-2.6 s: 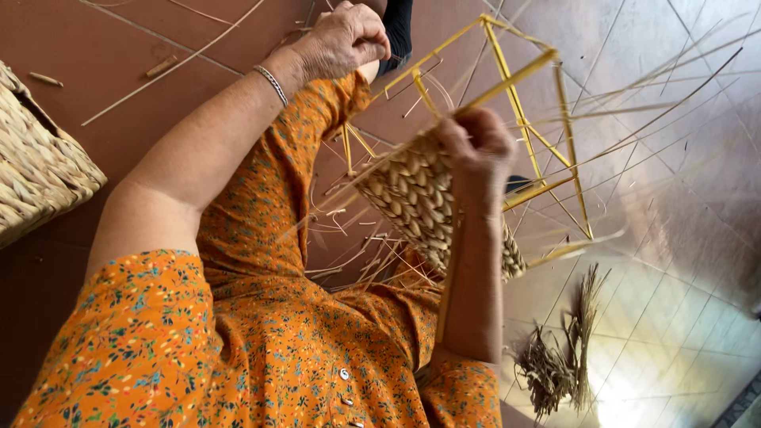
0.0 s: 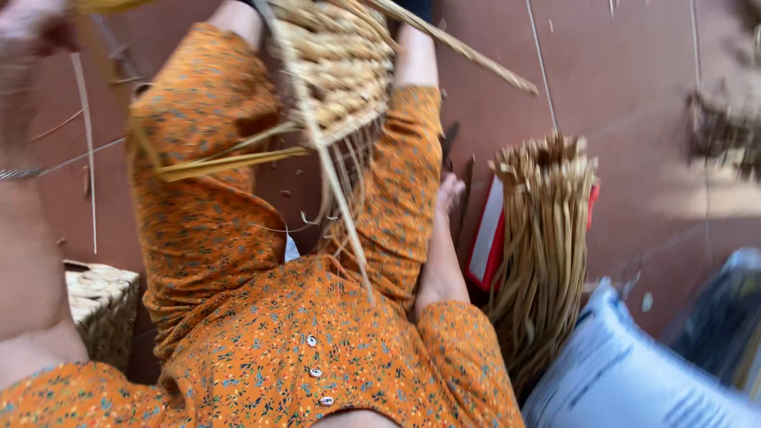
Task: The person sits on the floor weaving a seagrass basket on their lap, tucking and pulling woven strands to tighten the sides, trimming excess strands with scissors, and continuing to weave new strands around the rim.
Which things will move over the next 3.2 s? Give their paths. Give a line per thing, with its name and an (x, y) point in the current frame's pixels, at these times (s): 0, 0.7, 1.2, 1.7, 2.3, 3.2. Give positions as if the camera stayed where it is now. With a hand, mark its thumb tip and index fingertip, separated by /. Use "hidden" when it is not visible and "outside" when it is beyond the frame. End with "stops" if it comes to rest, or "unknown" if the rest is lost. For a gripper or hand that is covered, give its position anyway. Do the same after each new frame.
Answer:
partly woven seagrass basket with yellow frame: (285, 65) hidden hidden (274, 17) outside (240, 16)
dark metal scissors: (447, 152) (460, 193) (501, 178) (290, 121) (212, 30) (190, 75)
right hand: (457, 148)/(458, 162) (458, 137)/(463, 150) (519, 156)/(497, 142) (328, 113)/(263, 110) outside/(202, 39) (154, 64)/(165, 74)

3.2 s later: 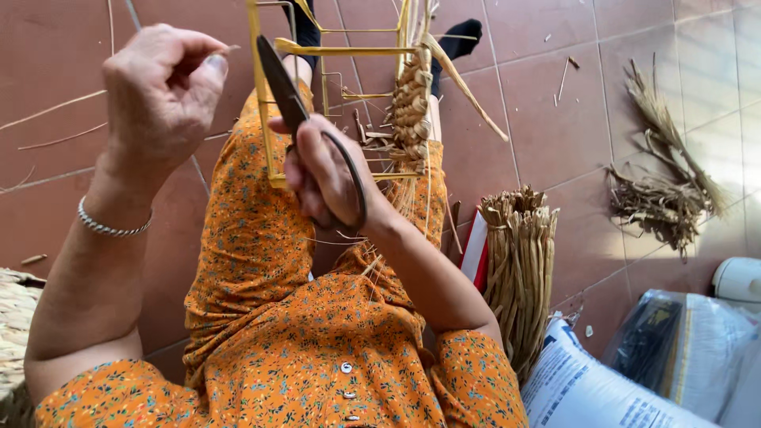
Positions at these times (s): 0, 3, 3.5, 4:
partly woven seagrass basket with yellow frame: (357, 101) (339, 135) (350, 125) hidden
left hand: (213, 56)/(217, 58) (219, 77)/(214, 89) (225, 96)/(223, 75) unknown
right hand: (312, 126)/(276, 126) (458, 135)/(453, 134) (461, 152)/(466, 146) (390, 167)/(388, 160)

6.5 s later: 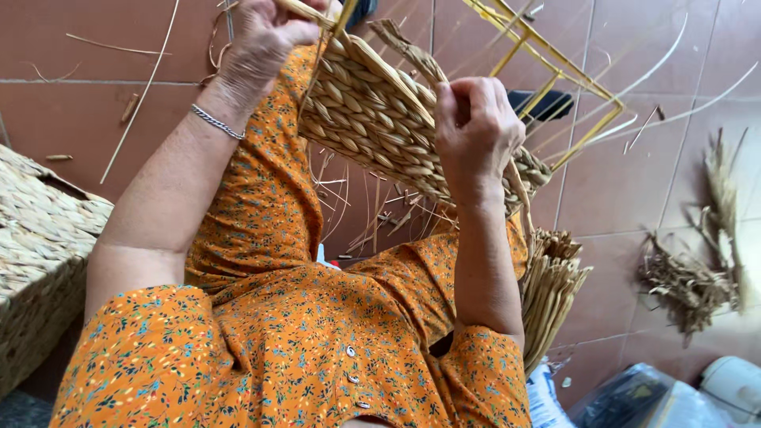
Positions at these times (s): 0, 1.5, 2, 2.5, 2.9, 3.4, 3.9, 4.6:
partly woven seagrass basket with yellow frame: (434, 113) (443, 95) (444, 91) (432, 98) (434, 101) (438, 104) (439, 111) (439, 98)
long dried seagrass strand: (482, 131) (387, 50) (363, 33) (333, 2) (364, 43) (366, 49) (355, 41) (378, 31)
right hand: (444, 86)/(455, 95) (384, 46)/(392, 43) (368, 41)/(372, 25) (300, 5)/outside (399, 56)/(408, 47) (394, 60)/(404, 70) (378, 29)/(385, 19) (386, 50)/(368, 23)

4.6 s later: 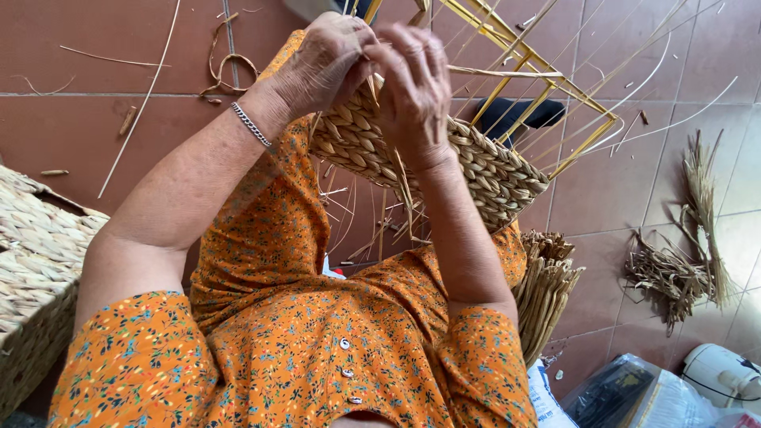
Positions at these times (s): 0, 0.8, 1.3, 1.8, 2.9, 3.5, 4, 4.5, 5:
long dried seagrass strand: (386, 53) (422, 97) (406, 92) (403, 102) (395, 45) (410, 59) (430, 50) (429, 95) (412, 100)
left hand: (377, 60)/(371, 56) (370, 81)/(360, 73) (363, 80)/(360, 77) unknown
right hand: (394, 72)/(380, 48) (446, 110)/(439, 83) (382, 67)/(408, 77) (400, 97)/(412, 97) (400, 77)/(416, 48) (389, 92)/(388, 78) (419, 92)/(411, 71) (433, 84)/(441, 51) (432, 87)/(415, 87)

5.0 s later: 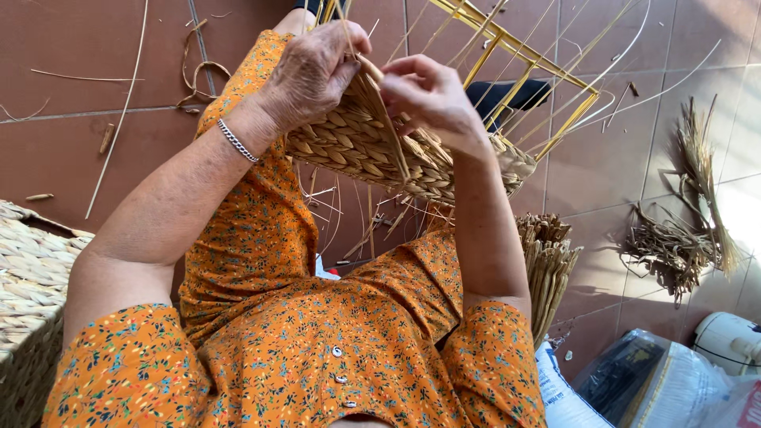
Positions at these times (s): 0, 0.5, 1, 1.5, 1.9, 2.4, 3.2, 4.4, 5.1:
partly woven seagrass basket with yellow frame: (422, 107) (421, 109) (423, 112) (416, 116) (414, 116) (420, 114) (420, 109) (414, 123) (413, 120)
long dried seagrass strand: (386, 86) (404, 78) (412, 96) (416, 110) (409, 109) (416, 81) (391, 99) (404, 111) (430, 106)
left hand: (359, 63)/(363, 47) (349, 85)/(347, 80) (365, 64)/(363, 46) (364, 55)/(359, 38) (358, 60)/(360, 61) (374, 76)/(371, 67) (368, 61)/(373, 40) (374, 67)/(368, 55) (375, 105)/(384, 86)
right hand: (404, 70)/(389, 73) (376, 70)/(400, 67) (411, 96)/(427, 108) (456, 123)/(473, 127) (397, 141)/(407, 124) (442, 103)/(448, 94) (377, 101)/(378, 89) (401, 106)/(421, 108) (438, 110)/(439, 101)

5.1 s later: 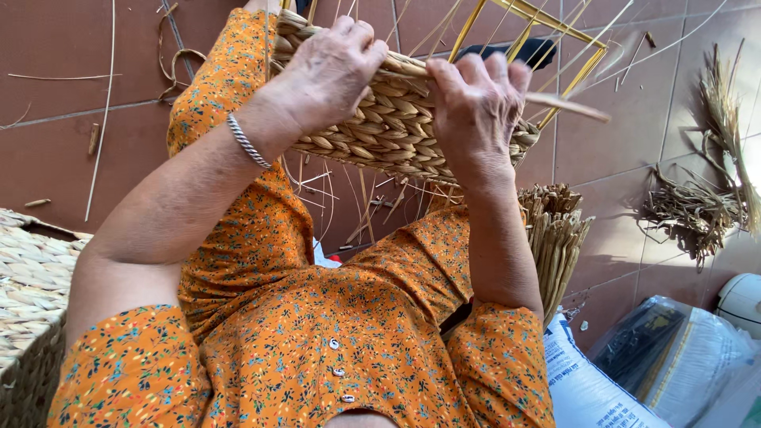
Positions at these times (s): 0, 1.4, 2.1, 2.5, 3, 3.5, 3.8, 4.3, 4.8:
long dried seagrass strand: (422, 71) (404, 59) (392, 67) (416, 102) (414, 93) (426, 70) (408, 71) (413, 63) (407, 74)
left hand: (363, 76)/(371, 54) (386, 56)/(384, 46) (366, 67)/(368, 58) (379, 44)/(375, 33) (381, 55)/(383, 48) (386, 73)/(389, 64) (383, 45)/(377, 42) (397, 53)/(397, 55) (389, 67)/(390, 62)
right hand: (430, 75)/(431, 63) (400, 59)/(419, 38) (392, 60)/(415, 71) (433, 106)/(449, 130) (405, 135)/(426, 110) (462, 84)/(454, 63) (433, 57)/(444, 34) (398, 81)/(404, 77) (412, 79)/(428, 70)

